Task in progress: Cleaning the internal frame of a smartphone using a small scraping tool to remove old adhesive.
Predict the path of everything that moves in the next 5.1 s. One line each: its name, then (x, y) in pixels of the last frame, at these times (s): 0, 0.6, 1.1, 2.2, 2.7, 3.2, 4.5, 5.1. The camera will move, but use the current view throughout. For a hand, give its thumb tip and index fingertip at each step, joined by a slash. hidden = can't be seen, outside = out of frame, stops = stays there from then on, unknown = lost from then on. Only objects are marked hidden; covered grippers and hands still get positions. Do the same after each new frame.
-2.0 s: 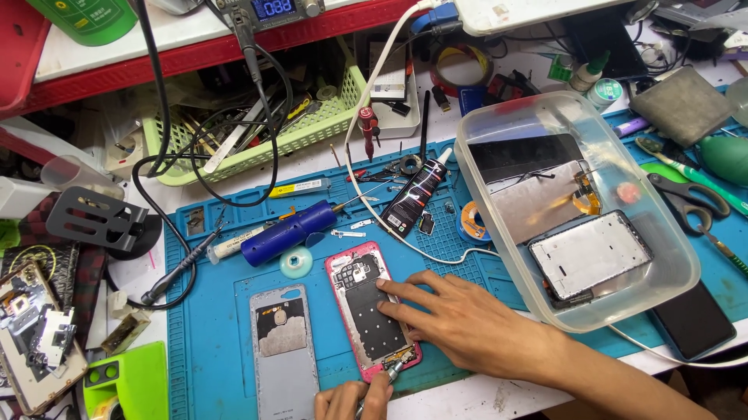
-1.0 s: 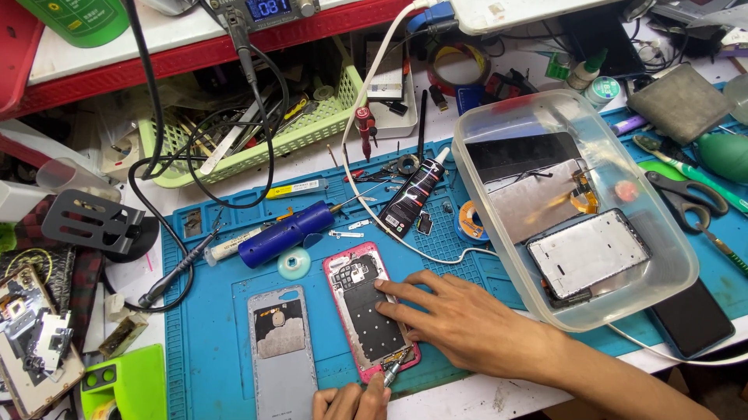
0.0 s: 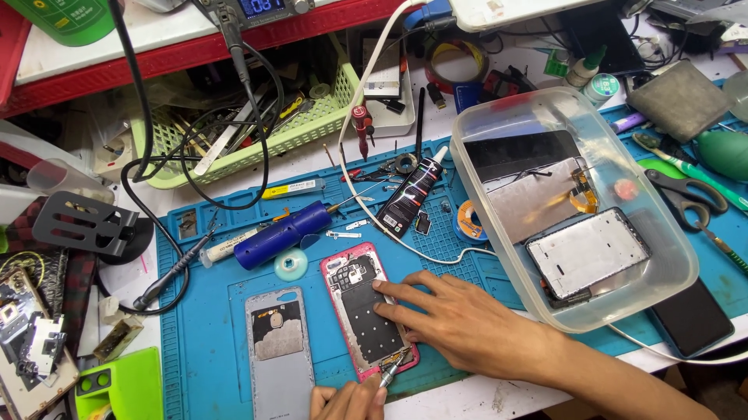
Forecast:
left hand: (379, 385)/(379, 377) (382, 387)/(379, 374) (378, 386)/(379, 377) (375, 379)/(386, 378) (377, 379)/(381, 377) (378, 378)/(385, 380) (418, 357)/(396, 343) (377, 369)/(399, 352)
right hand: (412, 334)/(379, 308) (410, 334)/(378, 308) (410, 337)/(377, 307) (410, 333)/(379, 308) (411, 335)/(380, 310) (410, 335)/(381, 309) (427, 329)/(395, 309) (441, 318)/(396, 311)

